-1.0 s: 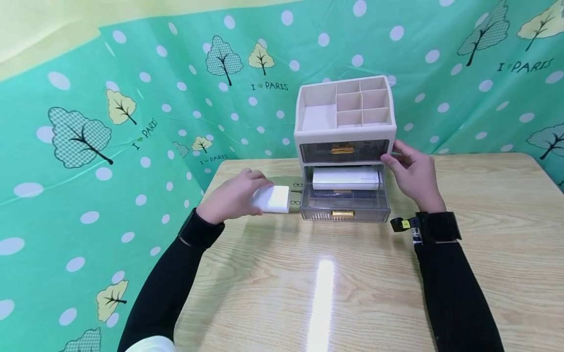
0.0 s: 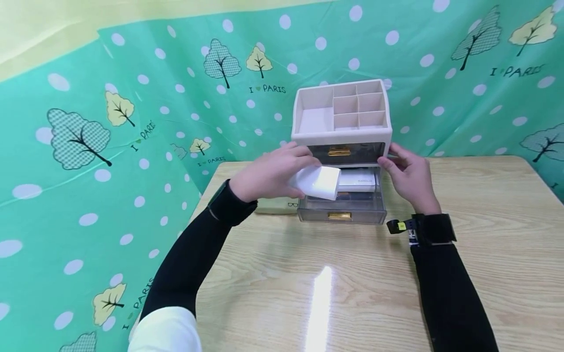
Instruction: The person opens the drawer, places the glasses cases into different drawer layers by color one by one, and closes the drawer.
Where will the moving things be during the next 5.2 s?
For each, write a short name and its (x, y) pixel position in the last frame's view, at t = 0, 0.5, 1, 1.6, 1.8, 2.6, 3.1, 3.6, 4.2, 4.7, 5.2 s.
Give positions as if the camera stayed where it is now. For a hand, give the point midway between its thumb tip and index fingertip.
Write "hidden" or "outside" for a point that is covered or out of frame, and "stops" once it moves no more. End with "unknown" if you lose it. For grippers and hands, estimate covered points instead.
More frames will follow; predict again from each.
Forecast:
white rectangular glasses case: (308, 180) (340, 185) (342, 188) (338, 196) (337, 196) (334, 198) (338, 192) stops
left hand: (307, 183) (342, 187) (348, 193) (346, 201) (344, 202) (345, 201) (347, 201) (346, 220) (346, 218) (345, 218) (346, 213)

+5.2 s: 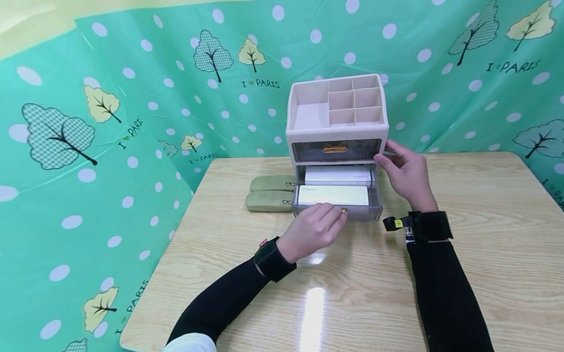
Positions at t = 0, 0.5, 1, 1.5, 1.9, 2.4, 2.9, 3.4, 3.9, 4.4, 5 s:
translucent drawer with gold handle: (337, 199) (337, 194) (337, 190) (338, 187) (336, 183) (337, 179) (336, 175) stops
left hand: (341, 212) (340, 203) (342, 197) (343, 191) (342, 187) (341, 181) (341, 177) (341, 173) (339, 171) (342, 176) (340, 189)

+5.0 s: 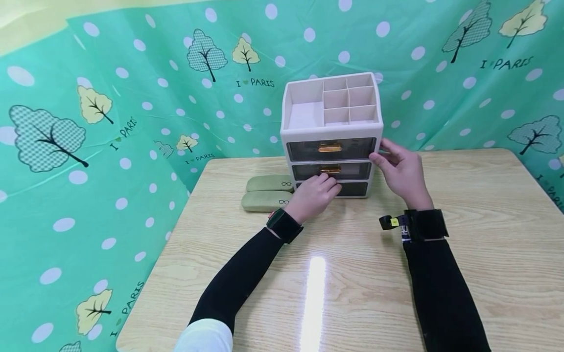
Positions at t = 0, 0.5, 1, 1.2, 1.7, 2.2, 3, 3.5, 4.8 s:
translucent drawer with gold handle: (331, 189) (331, 189) (332, 189) (332, 189) (332, 189) (331, 191) (331, 194) (331, 197) (332, 203)
left hand: (335, 187) (333, 188) (332, 187) (333, 187) (332, 189) (332, 191) (332, 195) (331, 199) (332, 213)

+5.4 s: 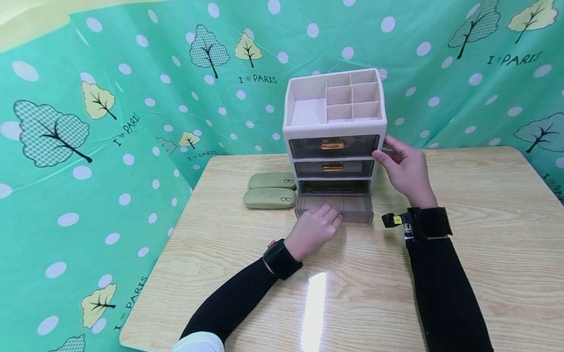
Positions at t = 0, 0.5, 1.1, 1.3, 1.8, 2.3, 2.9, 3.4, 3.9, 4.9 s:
left hand: (335, 217) (336, 222) (336, 224) (336, 224) (339, 227) (321, 211) (291, 192) (275, 192) (271, 197) (268, 200)

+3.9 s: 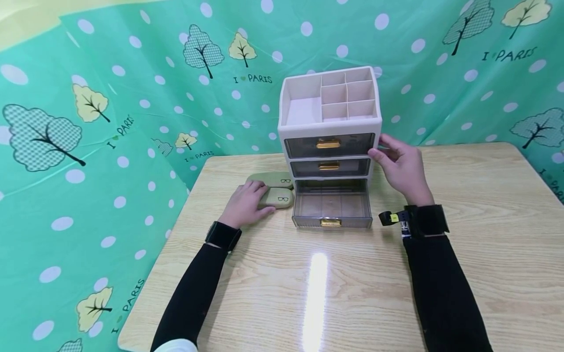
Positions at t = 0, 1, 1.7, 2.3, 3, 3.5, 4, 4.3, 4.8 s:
olive green glasses case: (267, 198) (268, 200) (266, 199) (267, 191) (287, 187) (307, 189) (325, 192) (331, 194) (334, 194)
left hand: (268, 197) (265, 200) (262, 200) (262, 192) (282, 188) (301, 190) (319, 197) (326, 199) (329, 201)

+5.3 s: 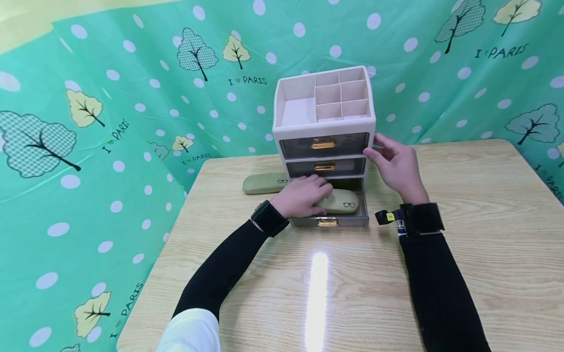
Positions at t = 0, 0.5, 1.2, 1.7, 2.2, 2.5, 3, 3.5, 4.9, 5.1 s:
olive green glasses case: (329, 200) (328, 201) (328, 199) (328, 195) (327, 192) stops
left hand: (325, 206) (325, 207) (325, 208) (326, 203) (323, 195) (322, 193) (321, 190) (317, 191) (266, 177) (268, 177)

